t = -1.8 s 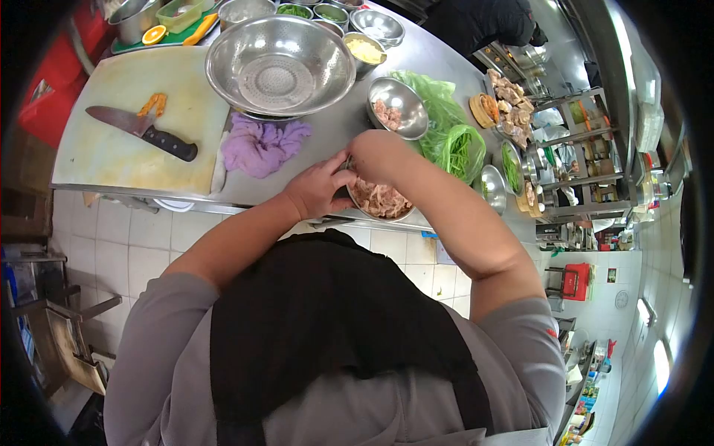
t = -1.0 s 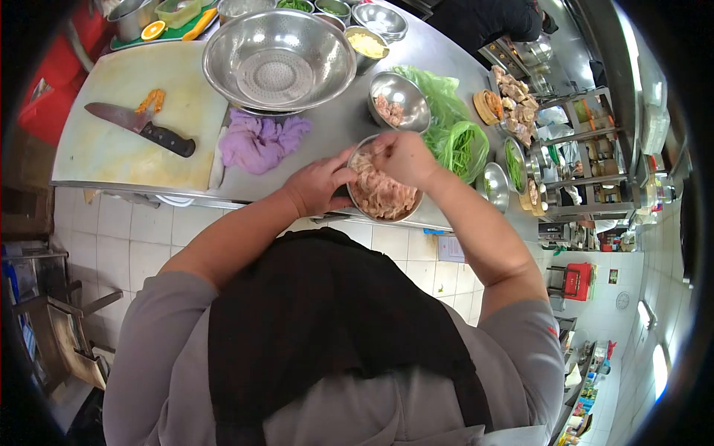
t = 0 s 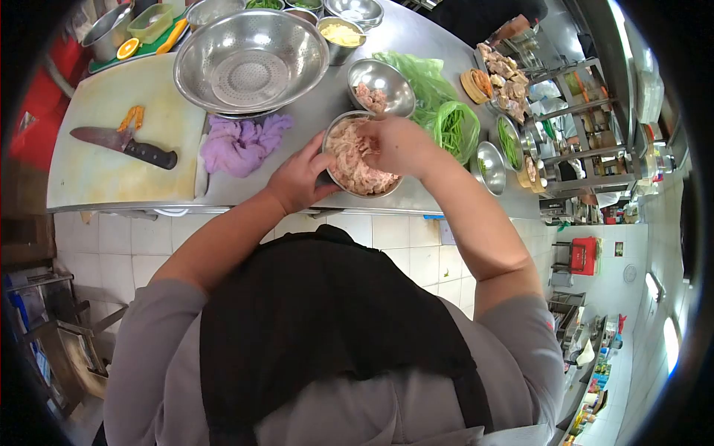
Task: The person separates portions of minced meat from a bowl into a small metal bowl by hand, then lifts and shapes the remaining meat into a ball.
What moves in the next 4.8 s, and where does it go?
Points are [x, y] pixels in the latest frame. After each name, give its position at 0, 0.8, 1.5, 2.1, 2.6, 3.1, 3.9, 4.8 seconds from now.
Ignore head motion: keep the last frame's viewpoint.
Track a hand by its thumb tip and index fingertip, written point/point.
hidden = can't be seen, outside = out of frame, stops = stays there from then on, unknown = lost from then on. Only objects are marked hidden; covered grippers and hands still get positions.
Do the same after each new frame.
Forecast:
steel bowl of minced meat: [364, 154] [363, 155] [364, 153] [356, 154] [355, 151] [349, 152] stops
portion of minced meat: hidden hidden [383, 114] [408, 132] [405, 134] [433, 142] [390, 87] hidden
left hand: [337, 187]/[334, 160] [336, 190]/[333, 161] [334, 189]/[332, 159] [329, 191]/[324, 167] [326, 190]/[323, 167] [322, 192]/[315, 168] [318, 189]/[312, 168] [324, 191]/[316, 168]
right hand: [370, 154]/[364, 133] [379, 145]/[369, 138] [378, 123]/[380, 112] [407, 135]/[402, 127] [399, 144]/[400, 132] [439, 116]/[433, 128] [392, 66]/[385, 72] [376, 171]/[378, 144]

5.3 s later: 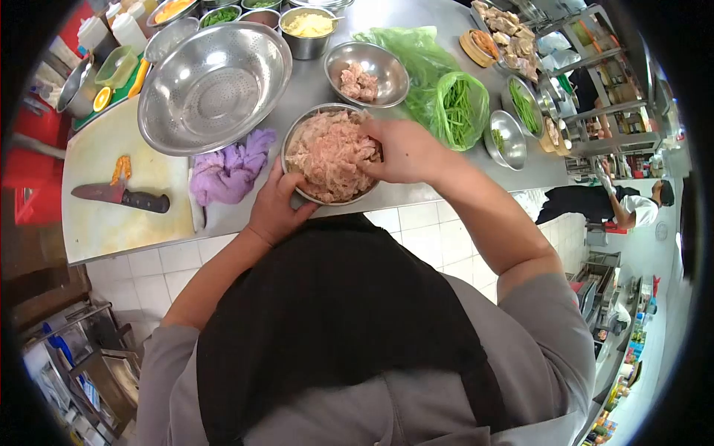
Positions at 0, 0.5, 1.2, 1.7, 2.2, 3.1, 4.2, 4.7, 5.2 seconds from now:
portion of minced meat: hidden hidden hidden hidden hidden [390, 130] [397, 99] [391, 121] [383, 111]
right hand: [369, 166]/[369, 143] [362, 153]/[363, 133] [365, 139]/[361, 124] [367, 151]/[366, 135] [365, 146]/[361, 132] [388, 113]/[380, 120] [407, 87]/[393, 86] [383, 113]/[376, 107] [380, 116]/[374, 107]

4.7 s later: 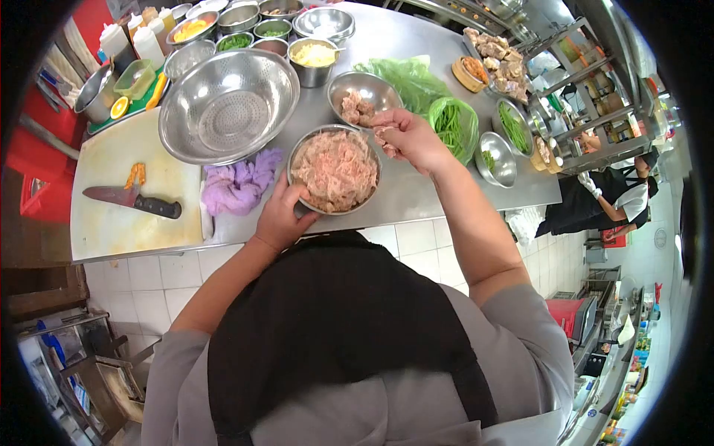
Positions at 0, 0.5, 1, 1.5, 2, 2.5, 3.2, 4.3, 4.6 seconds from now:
portion of minced meat: [386, 140] [379, 131] [362, 148] [366, 138] [385, 126] [384, 124] [420, 124] [379, 110] [379, 110]
right hand: [379, 134]/[373, 129] [376, 136]/[371, 128] [356, 155]/[353, 149] [368, 142]/[363, 134] [381, 115]/[380, 116] [378, 115]/[381, 106] [422, 94]/[422, 111] [354, 163]/[345, 149] [350, 190]/[339, 165]

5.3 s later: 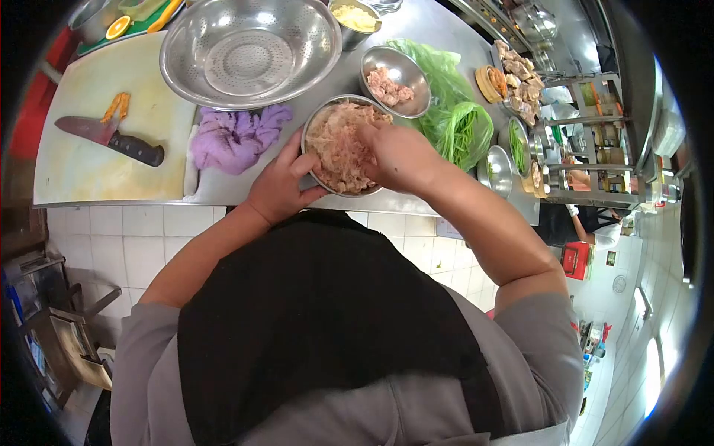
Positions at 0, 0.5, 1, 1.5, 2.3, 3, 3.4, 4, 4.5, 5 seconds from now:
portion of minced meat: hidden hidden hidden [367, 159] [476, 164] [499, 140] [479, 129] [477, 83] [477, 83] hidden
right hand: [370, 164]/[371, 141] [363, 148]/[367, 131] [369, 143]/[361, 124] [363, 156]/[351, 141] [416, 105]/[405, 120] [435, 86]/[417, 95] [430, 85]/[418, 91] [432, 56]/[419, 56] [424, 45]/[428, 38] [398, 164]/[395, 139]

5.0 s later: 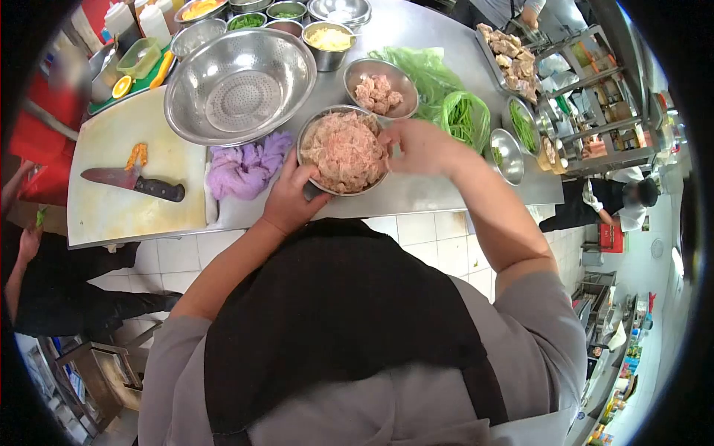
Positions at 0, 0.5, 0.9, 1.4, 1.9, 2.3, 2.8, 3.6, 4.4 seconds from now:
portion of minced meat: hidden hidden hidden hidden hidden hidden hidden [378, 147] [405, 131]
right hand: [390, 164]/[384, 141] [361, 182]/[367, 126] [382, 172]/[373, 129] [383, 164]/[375, 141] [382, 161]/[374, 140] [387, 151]/[377, 138] [375, 152]/[375, 143] [374, 158]/[374, 150] [396, 117]/[390, 115]

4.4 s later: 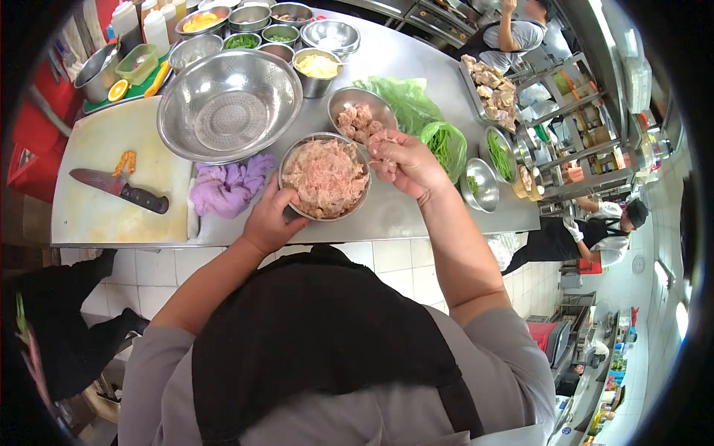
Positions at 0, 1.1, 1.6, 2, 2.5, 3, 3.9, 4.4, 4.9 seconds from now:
portion of minced meat: [383, 159] [384, 158] [375, 122] [375, 127] [375, 127] [375, 127] [375, 127] [375, 127] hidden
right hand: [374, 146]/[369, 144] [385, 130]/[379, 145] [376, 108]/[368, 113] [356, 177]/[354, 160] [359, 199]/[361, 173] [361, 186]/[363, 177] [375, 174]/[372, 171] [363, 165]/[354, 157] [385, 118]/[386, 122]

